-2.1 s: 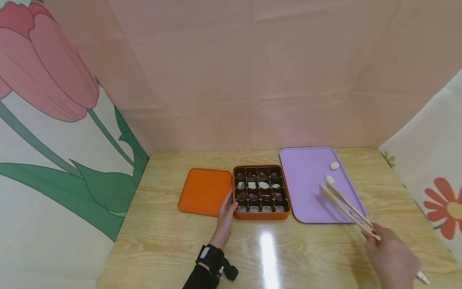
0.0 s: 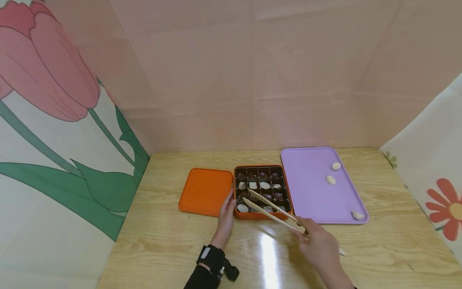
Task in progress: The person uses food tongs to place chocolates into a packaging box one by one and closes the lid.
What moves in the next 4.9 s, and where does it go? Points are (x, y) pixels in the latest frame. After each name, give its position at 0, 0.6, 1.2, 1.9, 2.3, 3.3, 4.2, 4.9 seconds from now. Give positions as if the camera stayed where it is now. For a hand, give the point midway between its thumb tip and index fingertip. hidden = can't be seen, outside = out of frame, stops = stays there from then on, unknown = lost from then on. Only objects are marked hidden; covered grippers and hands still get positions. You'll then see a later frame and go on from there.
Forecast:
cream food tongs: (289, 220) (356, 228) (388, 244) (391, 247) (380, 242) (292, 222) stops
white ridged chocolate: (357, 215) (357, 215) (357, 215) (359, 214) (346, 206) (256, 205) (257, 204) (255, 209)
right hand: (306, 224) (373, 231) (404, 252) (407, 254) (396, 246) (308, 225) stops

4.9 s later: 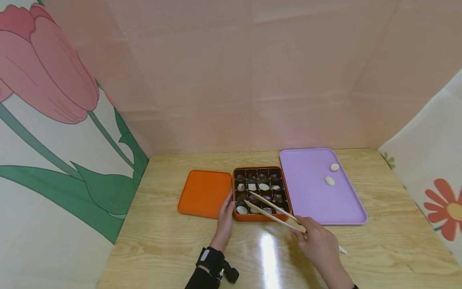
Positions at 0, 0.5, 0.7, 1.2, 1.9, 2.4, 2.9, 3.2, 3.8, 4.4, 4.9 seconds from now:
cream food tongs: (290, 221) (332, 215) (354, 214) (366, 212) (363, 212) (352, 220) (326, 226) (314, 225) (313, 224) (321, 218) (358, 202)
white oval chocolate: (329, 181) (329, 181) (329, 181) (329, 181) (328, 181) (313, 188) (279, 200) (268, 205) (267, 210) stops
right hand: (305, 224) (345, 217) (366, 216) (377, 214) (376, 214) (364, 222) (340, 229) (328, 227) (326, 226) (336, 220) (371, 203)

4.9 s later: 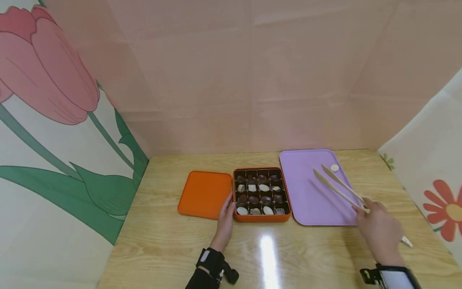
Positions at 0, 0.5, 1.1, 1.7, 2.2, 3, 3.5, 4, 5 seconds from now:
cream food tongs: (357, 202) (368, 194) (368, 197) (348, 213) (330, 224) (330, 223) (343, 217) (367, 224) (364, 227)
white oval chocolate: (334, 168) (334, 168) (334, 171) (308, 183) (281, 204) (281, 211) stops
right hand: (371, 204) (377, 197) (377, 201) (363, 215) (344, 224) (342, 222) (357, 219) (381, 226) (378, 229)

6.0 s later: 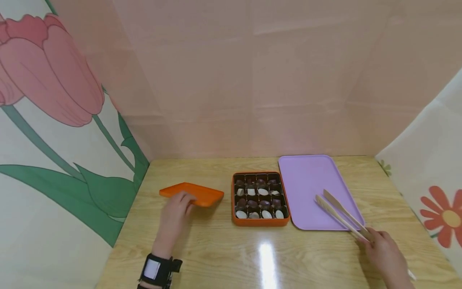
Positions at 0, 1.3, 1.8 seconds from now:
orange box lid: (192, 193) (263, 196) (260, 196)
left hand: (207, 203) (243, 183) (247, 183)
right hand: (375, 234) (301, 181) (294, 180)

